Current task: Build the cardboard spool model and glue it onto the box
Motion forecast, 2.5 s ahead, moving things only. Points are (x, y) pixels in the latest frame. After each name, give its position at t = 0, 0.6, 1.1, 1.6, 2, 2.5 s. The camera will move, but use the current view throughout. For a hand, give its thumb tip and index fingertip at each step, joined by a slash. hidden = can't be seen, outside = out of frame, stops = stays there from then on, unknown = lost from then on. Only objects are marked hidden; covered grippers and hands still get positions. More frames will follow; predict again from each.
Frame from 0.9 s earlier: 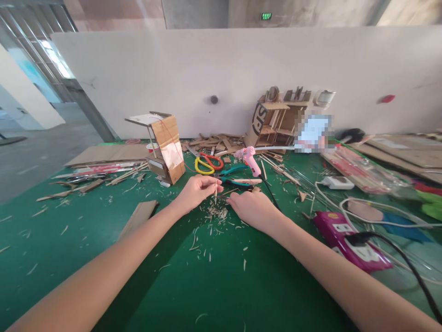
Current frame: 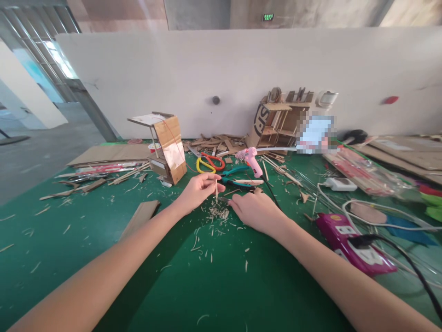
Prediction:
thin wooden stick: (217, 192) (220, 185) (227, 186) (231, 190) (239, 192) (241, 187)
slim craft knife: (227, 195) (237, 191) hidden hidden hidden hidden
left hand: (218, 185)/(221, 180) (215, 176)/(215, 176) (219, 180)/(219, 180) (217, 175)/(218, 178) (224, 193)/(222, 187) (253, 254)/(248, 207)
right hand: (232, 201)/(239, 204) (244, 196)/(249, 199) (235, 195)/(233, 186) (243, 193)/(240, 197) (249, 197)/(249, 200) (251, 192)/(248, 190)

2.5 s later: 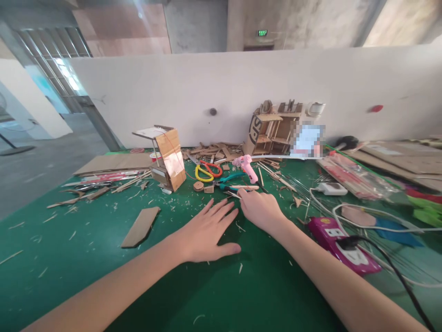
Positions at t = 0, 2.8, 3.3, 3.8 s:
thin wooden stick: (233, 194) (232, 203) stops
flat cardboard strip: (141, 227) (141, 227) (141, 227) (152, 215)

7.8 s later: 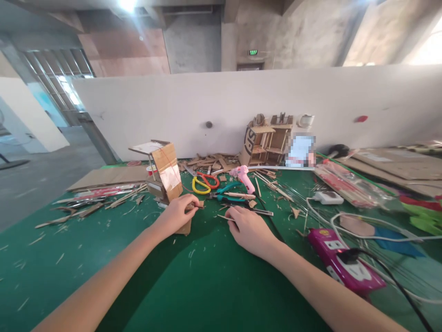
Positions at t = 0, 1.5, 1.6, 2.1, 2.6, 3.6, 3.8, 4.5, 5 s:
thin wooden stick: (225, 218) (223, 225) stops
small cardboard piece: (201, 204) (197, 201) (197, 201) (196, 201) (194, 203) (207, 207) (209, 207) (212, 212) (213, 212)
small cardboard end piece: hidden hidden hidden hidden (226, 201) (216, 213) stops
left hand: (196, 208)/(198, 207) (185, 195)/(187, 191) (189, 199)/(191, 193) (197, 208)/(199, 202) (196, 208)/(198, 203) (212, 216)/(214, 200) (212, 216)/(215, 200) (215, 212)/(213, 211) (215, 216)/(216, 209)
right hand: (232, 220)/(229, 221) (232, 224)/(228, 224) (242, 211)/(238, 209) (256, 202)/(251, 198) (233, 204)/(227, 200) (224, 212)/(217, 211) (224, 213)/(216, 212) (221, 219)/(218, 216) (222, 217)/(221, 214)

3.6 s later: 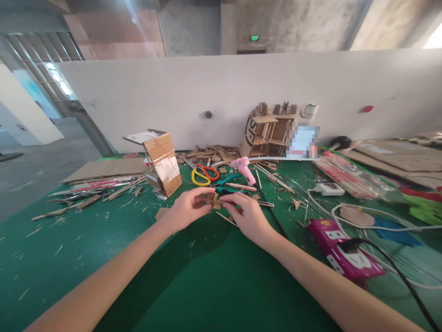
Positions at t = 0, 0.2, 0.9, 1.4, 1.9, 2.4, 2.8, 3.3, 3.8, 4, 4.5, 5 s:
thin wooden stick: (227, 219) (227, 219) (227, 219) (227, 219) (222, 216) (222, 207) (226, 205) (227, 204) (226, 208) (225, 207) stops
round cardboard spool: hidden hidden hidden hidden hidden (182, 199) (213, 202) (214, 203) (215, 206) (213, 208) (216, 214) (220, 216)
small cardboard piece: (208, 197) (211, 197) (213, 203) (215, 202) (190, 186) stops
small cardboard end piece: (218, 204) (218, 205) (218, 207) (219, 205) (191, 193) stops
left hand: (213, 207)/(215, 191) (214, 207)/(216, 191) (216, 203)/(214, 201) (217, 206)/(218, 199) (187, 189)/(193, 177) (189, 200)/(186, 202) (216, 208)/(215, 198) (216, 210)/(217, 199) (219, 216)/(219, 201) (218, 217)/(218, 204) (219, 221)/(221, 206) (220, 222)/(224, 209)
right hand: (226, 203)/(218, 201) (226, 204)/(217, 203) (222, 210)/(219, 207) (223, 208)/(223, 205) (226, 212)/(226, 216) (227, 208)/(224, 210) (226, 206)/(223, 209) (228, 206)/(224, 209) (225, 209)/(220, 207) (226, 209)/(223, 211) (225, 212)/(223, 218) (225, 215)/(227, 223)

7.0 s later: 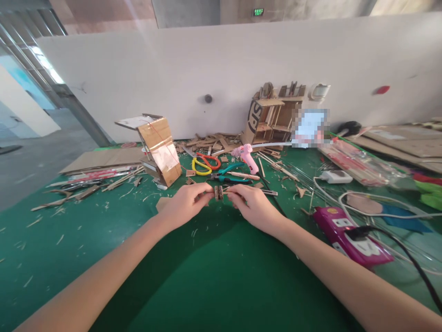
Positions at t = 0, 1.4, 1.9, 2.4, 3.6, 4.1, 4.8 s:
thin wooden stick: (223, 193) (227, 203) (228, 204) (230, 204) (223, 194) (221, 192) (225, 197)
round cardboard spool: (218, 193) (223, 203) (223, 204) (226, 204) (225, 194) (222, 192) (223, 197)
left hand: (215, 194)/(214, 199) (219, 203)/(218, 210) (221, 203)/(219, 210) (223, 205)/(220, 211) (217, 196)/(217, 195) (214, 194)/(215, 194) (218, 199)/(220, 204)
right hand: (231, 193)/(227, 199) (233, 201)/(233, 209) (233, 201)/(233, 210) (234, 202)/(234, 210) (231, 196)/(229, 196) (229, 199)/(225, 193) (229, 200)/(223, 193)

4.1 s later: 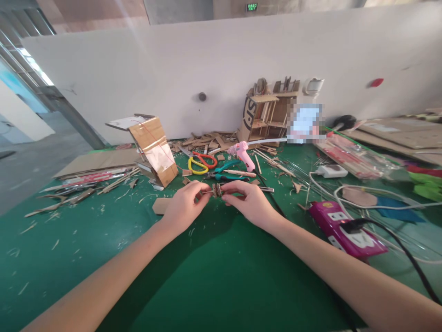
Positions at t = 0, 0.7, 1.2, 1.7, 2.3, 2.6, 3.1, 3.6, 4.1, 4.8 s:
small cardboard end piece: (186, 182) (186, 182) (186, 182) (187, 180) (205, 192) (206, 195) (209, 191) (210, 192) (208, 190) (205, 189)
left hand: (208, 193)/(210, 193) (212, 198)/(214, 202) (212, 198)/(210, 204) (194, 186)/(196, 176) (202, 196)/(206, 189) (205, 198)/(210, 193) (214, 197)/(215, 188) (214, 201)/(215, 182) (212, 196)/(213, 186) (214, 198)/(214, 180)
right hand: (223, 197)/(219, 191) (223, 198)/(217, 192) (223, 196)/(217, 191) (229, 190)/(224, 188) (230, 188)/(226, 186) (228, 192)/(223, 190) (227, 189)/(224, 187) (223, 189)/(220, 186) (224, 186)/(223, 184) (218, 186)/(217, 180)

